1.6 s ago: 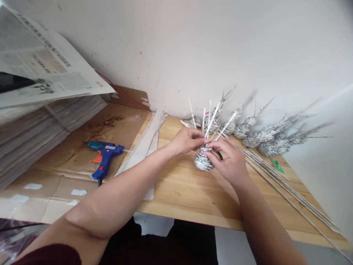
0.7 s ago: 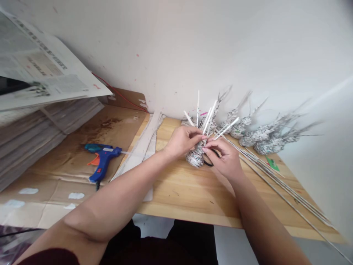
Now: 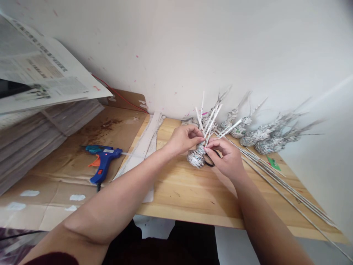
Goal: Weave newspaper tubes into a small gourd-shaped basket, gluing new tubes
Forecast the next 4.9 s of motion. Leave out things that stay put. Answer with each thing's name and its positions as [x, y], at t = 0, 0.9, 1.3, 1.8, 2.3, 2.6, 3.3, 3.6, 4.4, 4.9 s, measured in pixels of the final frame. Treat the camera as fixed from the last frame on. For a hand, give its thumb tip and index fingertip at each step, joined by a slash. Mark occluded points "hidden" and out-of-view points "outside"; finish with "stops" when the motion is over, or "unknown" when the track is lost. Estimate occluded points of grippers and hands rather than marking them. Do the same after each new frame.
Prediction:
left hand: [205, 140]/[201, 138] [204, 146]/[200, 149] [206, 141]/[202, 144] [203, 144]/[193, 145] [205, 146]/[193, 146] [203, 144]/[193, 144] [203, 147]/[194, 145] [203, 147]/[195, 146] [204, 148]/[198, 147] [203, 145]/[198, 144]

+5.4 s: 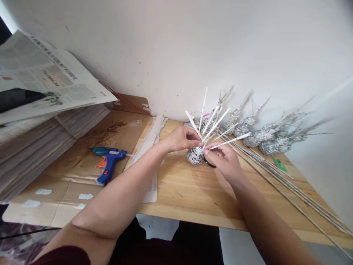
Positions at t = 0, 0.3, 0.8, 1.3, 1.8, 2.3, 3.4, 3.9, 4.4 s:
woven newspaper gourd basket with white spokes: [196, 154] [196, 154] [197, 153] [196, 153] [196, 154] [200, 158] outside outside hidden
left hand: [204, 147]/[201, 145] [205, 148]/[200, 145] [205, 142]/[198, 143] [206, 142]/[197, 145] [205, 150]/[200, 146] [214, 156]/[207, 149] outside/[100, 255] outside unknown
right hand: [204, 150]/[206, 150] [204, 151]/[206, 150] [204, 150]/[206, 149] [203, 149]/[205, 149] [203, 149]/[206, 149] [208, 151]/[210, 149] outside outside [103, 174]/[121, 175]

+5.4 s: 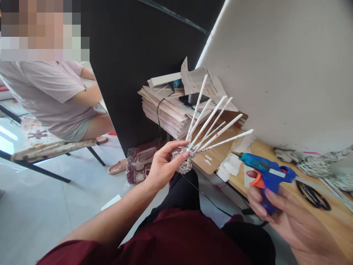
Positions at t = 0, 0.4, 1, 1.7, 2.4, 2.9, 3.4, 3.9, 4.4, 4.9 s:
woven newspaper gourd basket with white spokes: [184, 159] [197, 167] [200, 171] [201, 173] [201, 174] [184, 156] [185, 156] [190, 161] [217, 184] [217, 187]
blue hot glue gun: [269, 174] [267, 187] [262, 186] [258, 184] [253, 183] [260, 172] [225, 145] stops
left hand: [189, 154]/[188, 143] [203, 164]/[204, 152] [207, 168]/[208, 156] [208, 170]/[209, 158] [207, 170]/[209, 158] [187, 150]/[183, 137] [185, 150]/[183, 137] [192, 154]/[191, 140] [222, 177]/[224, 162] [225, 181]/[224, 164]
right hand: [263, 186]/[251, 179] [264, 199]/[252, 209] [256, 199]/[245, 199] [256, 192]/[244, 198] [255, 191]/[241, 198] [261, 175]/[255, 184] [227, 143]/[227, 140] [227, 153]/[227, 147] [237, 182]/[238, 167] [246, 189]/[237, 176]

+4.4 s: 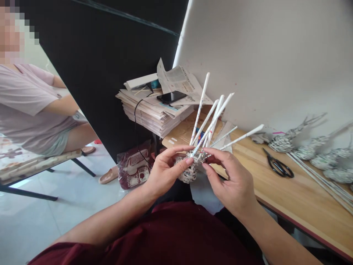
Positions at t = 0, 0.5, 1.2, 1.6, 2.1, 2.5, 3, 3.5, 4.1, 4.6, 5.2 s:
woven newspaper gourd basket with white spokes: [189, 168] [190, 171] [190, 173] [190, 175] [191, 176] [190, 176] [190, 176] [191, 178] [196, 199] [197, 205] [197, 203]
left hand: [193, 161]/[194, 148] [196, 165]/[195, 151] [195, 166]/[192, 157] [196, 167]/[193, 159] [196, 167]/[193, 160] [196, 167]/[192, 160] [195, 168]/[192, 160] [191, 166]/[189, 159] [198, 187]/[196, 180] [202, 193]/[199, 186] [201, 190]/[200, 183]
right hand: [207, 164]/[204, 150] [214, 168]/[204, 158] [214, 170]/[202, 164] [214, 170]/[201, 165] [213, 171]/[201, 167] [212, 171]/[201, 166] [210, 172]/[200, 166] [213, 173]/[211, 165] [213, 190]/[212, 188] [215, 206]/[211, 199] [211, 203]/[213, 196]

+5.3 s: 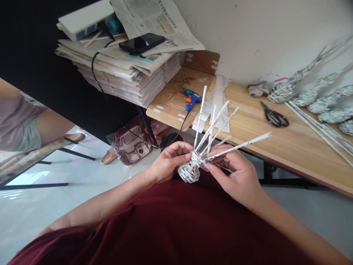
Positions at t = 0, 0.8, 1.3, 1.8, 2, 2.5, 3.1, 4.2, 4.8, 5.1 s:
woven newspaper gourd basket with white spokes: [190, 169] [191, 166] [190, 165] stops
right hand: [207, 165]/[208, 157] [203, 160]/[200, 152] [201, 162]/[198, 154] [199, 155]/[197, 155] [199, 154]/[196, 154] [198, 152]/[200, 145] [200, 148]/[201, 151] [198, 156]/[203, 159] [197, 157]/[201, 160] [197, 156]/[200, 159]

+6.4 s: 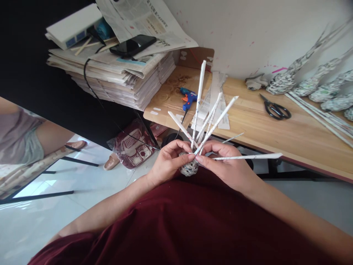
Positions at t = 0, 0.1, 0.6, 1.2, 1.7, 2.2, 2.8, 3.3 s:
woven newspaper gourd basket with white spokes: [190, 163] [189, 162] [189, 162] [189, 164] [188, 160] [189, 160] [187, 155] [188, 156]
left hand: [195, 157]/[190, 154] [194, 157]/[189, 153] [193, 158]/[189, 153] [196, 159]/[189, 155] [193, 155]/[188, 146] [190, 151]/[186, 147] [194, 149]/[183, 143] [195, 150]/[186, 145]
right hand: [196, 156]/[198, 157] [197, 155]/[200, 157] [196, 157]/[198, 157] [196, 159]/[196, 159] [195, 157]/[197, 154] [197, 155]/[201, 152] [198, 152]/[199, 152] [199, 152]/[199, 150]

